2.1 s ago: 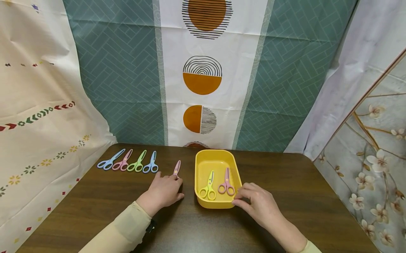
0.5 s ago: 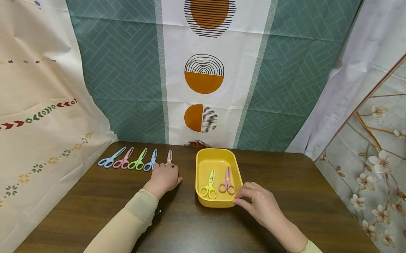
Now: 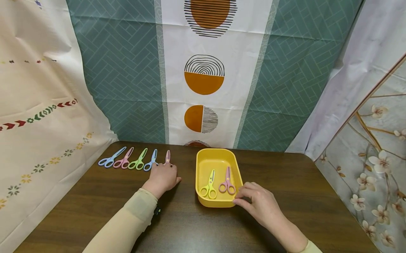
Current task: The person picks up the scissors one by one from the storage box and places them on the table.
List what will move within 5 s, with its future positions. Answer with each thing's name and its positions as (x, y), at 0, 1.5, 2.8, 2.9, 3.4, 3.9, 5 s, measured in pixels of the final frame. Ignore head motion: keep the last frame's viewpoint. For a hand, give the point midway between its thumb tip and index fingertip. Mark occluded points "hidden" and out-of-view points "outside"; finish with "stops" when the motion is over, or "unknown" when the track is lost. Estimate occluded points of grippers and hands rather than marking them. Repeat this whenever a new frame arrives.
yellow scissors: (210, 186) (210, 186) (210, 186) (210, 186) (210, 186) (224, 185) (227, 185)
left hand: (174, 175) (186, 167) (217, 189) (217, 190) (217, 194) (215, 193) (213, 192)

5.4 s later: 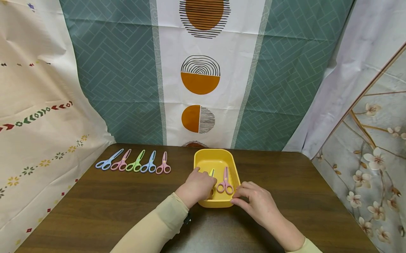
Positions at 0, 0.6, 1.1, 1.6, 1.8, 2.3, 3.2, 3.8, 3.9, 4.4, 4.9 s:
yellow scissors: (212, 174) (212, 175) (211, 174) (212, 174) (212, 174) (213, 171) (212, 168) (210, 167) (210, 167) (206, 166) (200, 166)
left hand: (209, 190) (210, 191) (209, 192) (208, 191) (209, 191) (212, 187) (211, 184) (208, 183) (208, 183) (205, 181) (199, 179)

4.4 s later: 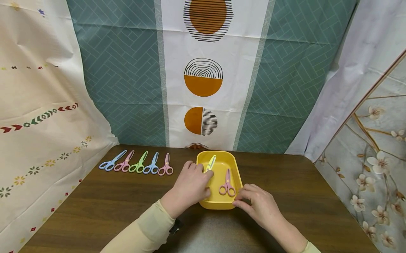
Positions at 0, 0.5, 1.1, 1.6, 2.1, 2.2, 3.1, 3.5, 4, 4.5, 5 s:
yellow scissors: (209, 166) (203, 166) (193, 164) (184, 161) (183, 165) (184, 166) (185, 172) (185, 173) (184, 176) stops
left hand: (207, 183) (201, 181) (193, 177) (183, 175) (182, 180) (183, 181) (184, 188) (184, 188) (186, 196) (186, 201) (187, 199)

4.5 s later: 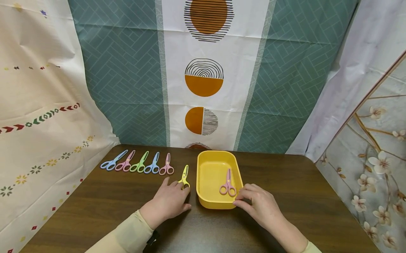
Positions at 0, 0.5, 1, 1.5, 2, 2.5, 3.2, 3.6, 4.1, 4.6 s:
yellow scissors: (184, 178) (185, 178) (184, 172) (183, 167) stops
left hand: (187, 200) (187, 199) (189, 192) (189, 185) (188, 182) (189, 175) (198, 168) (211, 175) (221, 182) (227, 186)

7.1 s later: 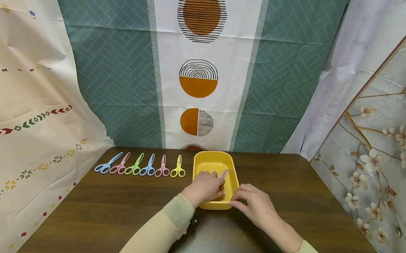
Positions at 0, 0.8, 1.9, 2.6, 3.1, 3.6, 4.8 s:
purple-pink scissors: (223, 176) (221, 176) (210, 168) (192, 170) (181, 173) (175, 178) (176, 186)
left hand: (220, 193) (217, 189) (207, 181) (191, 185) (179, 189) (174, 193) (174, 203)

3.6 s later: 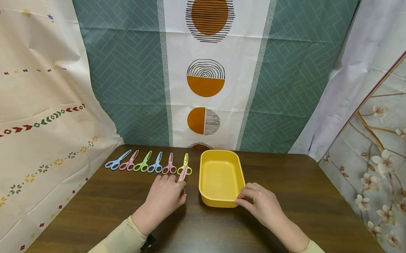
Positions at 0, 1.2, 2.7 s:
left hand: (181, 190) (181, 199) unknown

